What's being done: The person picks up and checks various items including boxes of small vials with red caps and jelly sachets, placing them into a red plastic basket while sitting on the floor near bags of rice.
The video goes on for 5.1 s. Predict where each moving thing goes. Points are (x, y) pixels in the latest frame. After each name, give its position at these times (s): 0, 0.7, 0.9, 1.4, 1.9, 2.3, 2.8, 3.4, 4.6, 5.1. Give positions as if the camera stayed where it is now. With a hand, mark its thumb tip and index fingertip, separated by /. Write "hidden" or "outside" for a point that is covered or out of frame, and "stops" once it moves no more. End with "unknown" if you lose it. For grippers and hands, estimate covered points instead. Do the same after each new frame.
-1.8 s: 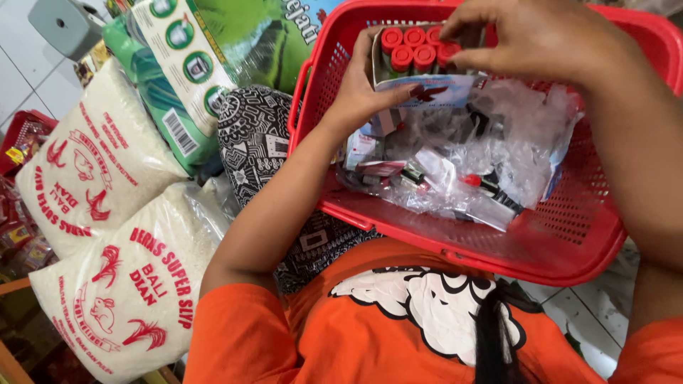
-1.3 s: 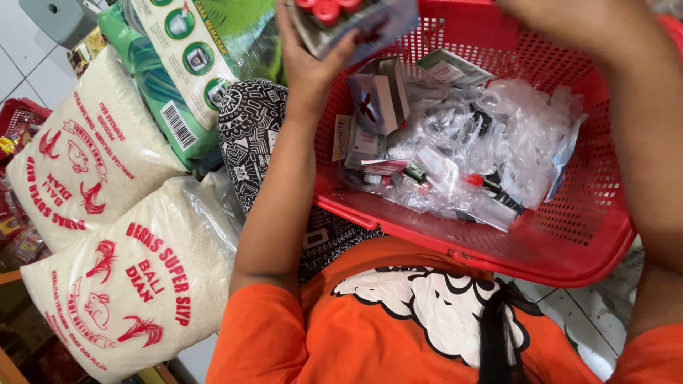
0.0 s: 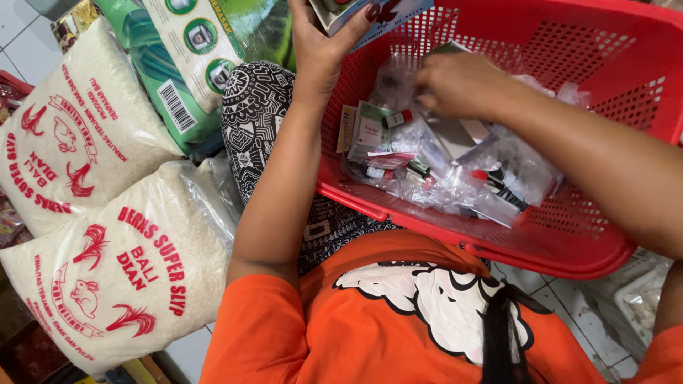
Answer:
open cardboard box of red-capped vials: (368, 15) (358, 25) (361, 21) (379, 3) outside outside outside outside outside outside
small blue and white eagle box: (459, 133) (448, 100) (448, 100) (448, 100) (448, 100) (448, 100) (448, 100) (448, 100) hidden (406, 70)
red-capped vial with green label: (398, 118) hidden hidden hidden (456, 86) outside outside outside hidden hidden
red-capped vial with dark contents: (419, 171) (419, 171) (419, 171) (441, 145) (498, 79) outside outside outside hidden hidden
pink jelly sachet: (390, 159) (390, 159) (390, 159) (377, 168) (364, 117) stops
left hand: (365, 18)/outside (361, 14)/outside (362, 11)/outside (373, 6)/outside (363, 9)/outside (375, 19)/outside (380, 19)/outside (379, 25)/outside outside (361, 3)/outside
right hand: (426, 104)/(426, 93) (403, 124)/(392, 123) (399, 138)/(385, 137) (404, 161)/(387, 156) (493, 99)/(449, 82) outside outside outside (369, 101)/(366, 66) (391, 36)/(376, 19)

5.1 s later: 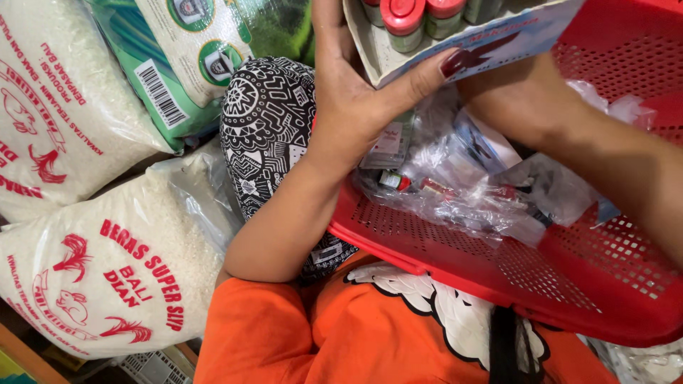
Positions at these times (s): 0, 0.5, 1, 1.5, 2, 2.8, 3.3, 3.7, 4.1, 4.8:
open cardboard box of red-capped vials: (454, 37) (453, 40) (476, 43) (478, 43) (475, 35) (476, 33) (482, 28) (474, 21) (474, 43) (465, 35)
small blue and white eagle box: (486, 144) (506, 114) (479, 147) (524, 126) stops
red-capped vial with dark contents: hidden hidden hidden hidden hidden outside (518, 51) (518, 42) (454, 68) (457, 32)
red-capped vial with barcode label: (394, 181) (394, 181) (394, 181) (390, 163) (460, 238) (572, 16) outside (542, 7) (540, 17) hidden
pink jelly sachet: (388, 141) (382, 150) (425, 129) (491, 96) stops
green and white sachet: (391, 142) (395, 137) hidden hidden hidden hidden hidden hidden hidden (473, 69)
crumpled clear plastic wrap: (454, 192) (454, 192) (454, 192) (454, 201) (488, 199) (488, 199) (488, 199) (488, 199) (488, 199) (472, 186)
left hand: (443, 69)/outside (445, 71)/outside (457, 75)/outside (459, 70)/outside (456, 76)/outside (463, 94)/outside (463, 92)/outside (460, 94)/outside (424, 35)/outside (429, 29)/outside
right hand: (453, 73)/(436, 51) (397, 159)/(379, 98) (431, 73)/(414, 52) (409, 181)/(390, 178) (472, 275)/(420, 253) (614, 4)/outside outside outside (530, 8)/(504, 9) (453, 182)/(439, 177)

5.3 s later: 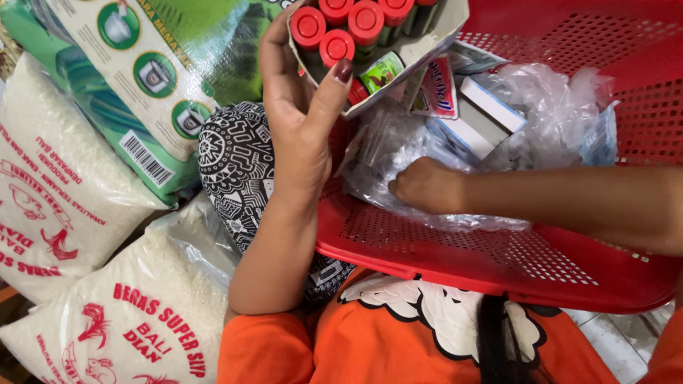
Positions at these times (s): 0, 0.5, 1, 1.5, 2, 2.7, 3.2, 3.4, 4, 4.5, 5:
open cardboard box of red-capped vials: (376, 48) (369, 40) (380, 44) (385, 42) (385, 43) (378, 42) (383, 45) (385, 47) (380, 37) (375, 32) (378, 40)
small blue and white eagle box: (477, 119) (477, 119) (477, 119) (477, 119) (472, 145) (436, 158) (465, 118) (465, 118) (465, 118) (465, 118) (400, 162)
red-capped vial with green label: hidden outside (433, 1) outside outside (433, 0) (432, 5) (436, 6) outside outside (429, 5)
pink jelly sachet: (432, 89) (440, 101) (409, 118) (409, 114) (415, 101) stops
crumpled clear plastic wrap: (427, 176) (447, 202) stops
right hand: (413, 193)/(408, 187) (446, 102)/(446, 91) (435, 151)/(433, 148) (428, 164)/(408, 161) (445, 123)/(468, 112) (432, 124)/(417, 113) (491, 72)/(497, 72) (491, 70)/(493, 72) (423, 108)/(416, 88) (425, 129)/(442, 108) (412, 173)/(428, 134)

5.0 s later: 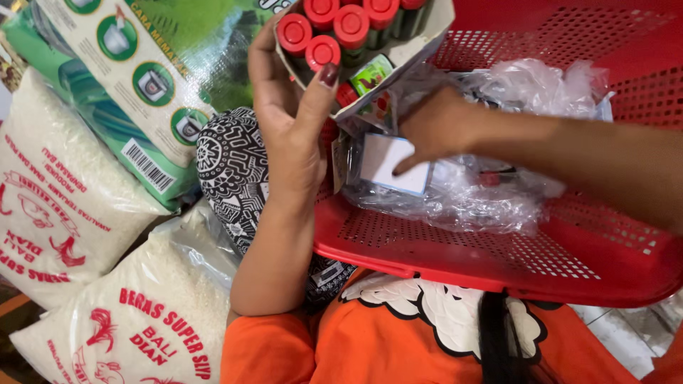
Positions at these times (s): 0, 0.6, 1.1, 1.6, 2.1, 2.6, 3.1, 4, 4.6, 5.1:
open cardboard box of red-capped vials: (363, 48) (364, 56) (368, 53) (379, 55) (385, 66) (383, 56) (385, 54) (359, 37) (353, 38) (357, 42)
small blue and white eagle box: (395, 164) (431, 123) (427, 140) (422, 143) (422, 143) (422, 143) (422, 143) (441, 127) (401, 109) (401, 109)
red-capped vial with green label: (412, 11) (402, 22) (413, 15) (403, 9) (416, 22) (410, 4) (407, 5) outside outside (414, 0)
red-capped vial with dark contents: (365, 80) (361, 82) (365, 87) (371, 100) (377, 107) (375, 101) (379, 97) hidden hidden (350, 72)
red-capped vial with barcode label: hidden hidden hidden (427, 35) (434, 45) (434, 29) (432, 34) (422, 19) (416, 20) (422, 18)
red-capped vial with yellow label: hidden hidden hidden (490, 66) (428, 81) (433, 68) (430, 74) hidden hidden hidden
red-capped vial with green label: (490, 178) (490, 178) (490, 178) (490, 178) (490, 178) (490, 178) (490, 178) (490, 178) (494, 175) (446, 123)
left hand: (329, 80)/(287, 29) (329, 78)/(292, 31) (334, 83)/(298, 32) (349, 91)/(323, 27) (356, 97)/(331, 31) (346, 93)/(320, 33) (364, 106)/(324, 23) (365, 92)/(286, 19) stops
right hand: (408, 174)/(423, 134) (468, 153)/(495, 112) (477, 141)/(486, 101) (498, 94)/(470, 53) (465, 86)/(441, 49) (442, 61)/outside (433, 68)/(415, 40) (436, 141)/(425, 74) (498, 172)/(492, 165) (456, 137)/(447, 119)

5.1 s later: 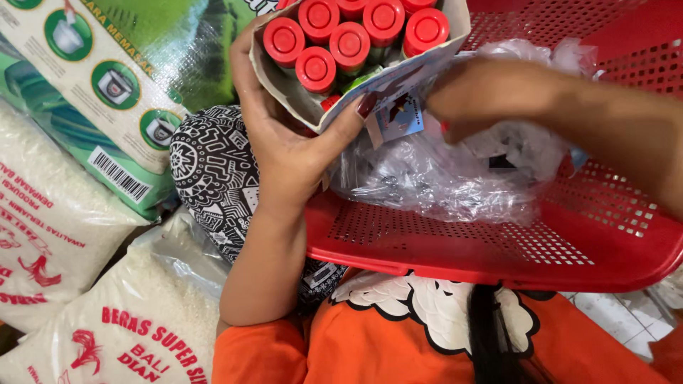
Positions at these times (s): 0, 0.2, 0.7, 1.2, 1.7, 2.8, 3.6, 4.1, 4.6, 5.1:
open cardboard box of red-capped vials: (357, 59) (357, 51) (384, 74) (404, 98) (401, 91) (403, 88) (390, 94) (396, 90) (412, 87) (422, 125)
red-capped vial with green label: (415, 11) (416, 17) (417, 30) (428, 40) (439, 49) (442, 37) (421, 53) (425, 42) (441, 31) (442, 87)
red-capped vial with dark contents: (350, 90) hidden hidden hidden (373, 121) (380, 128) (389, 130) (381, 128) (391, 136) (421, 165)
red-capped vial with barcode label: (426, 32) (418, 28) (433, 55) (447, 80) (459, 102) (457, 66) (434, 82) (440, 69) (459, 61) (469, 100)
red-capped vial with green label: (446, 128) (469, 134) (467, 60) (444, 104) (438, 106) (429, 111) (437, 119) (423, 116) (442, 116) (449, 139)
left hand: (363, 109)/(276, 35) (359, 105)/(257, 24) (381, 127)/(330, 47) (391, 142)/(350, 53) (393, 137)/(344, 46) (403, 151)/(349, 33) (378, 110)/(342, 48) (376, 100)/(353, 52) (407, 158)/(348, 58) (401, 152)/(385, 80)
right hand: (456, 142)/(445, 122) (490, 134)/(477, 120) (493, 72)/(472, 21) (461, 108)/(424, 73) (450, 75)/outside (430, 102)/(407, 38) (423, 132)/(401, 39) (427, 97)/(409, 30) (452, 102)/(414, 19) (449, 127)/(402, 54)

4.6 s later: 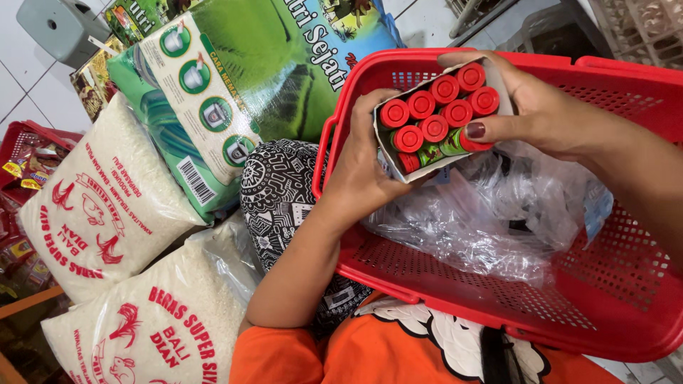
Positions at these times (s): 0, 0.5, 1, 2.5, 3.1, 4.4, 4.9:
open cardboard box of red-capped vials: (443, 119) (449, 152) (443, 141) (428, 148) (427, 149) (425, 128) (422, 124)
red-capped vial with green label: (471, 77) (468, 122) (464, 105) hidden hidden (443, 88) (438, 83)
red-capped vial with dark contents: (422, 158) (445, 186) (446, 172) (433, 187) (434, 183) (434, 169) (429, 165)
red-capped vial with barcode label: (485, 101) (492, 134) (487, 117) hidden hidden (465, 107) (456, 104)
red-capped vial with green label: (466, 140) (470, 159) (461, 143) hidden hidden (446, 136) (439, 144)
left hand: (434, 179)/(393, 92) (429, 172)/(420, 113) (425, 163)/(412, 109) (412, 140)/(420, 124) (410, 142)/(419, 120) (398, 139)/(392, 102) (399, 139)/(390, 99)
right hand: (476, 134)/(449, 66) (473, 155)/(436, 93) (457, 132)/(440, 62) (463, 185)/(465, 186) (455, 201)/(439, 178) (465, 140)/(464, 109) (447, 161)/(453, 128)

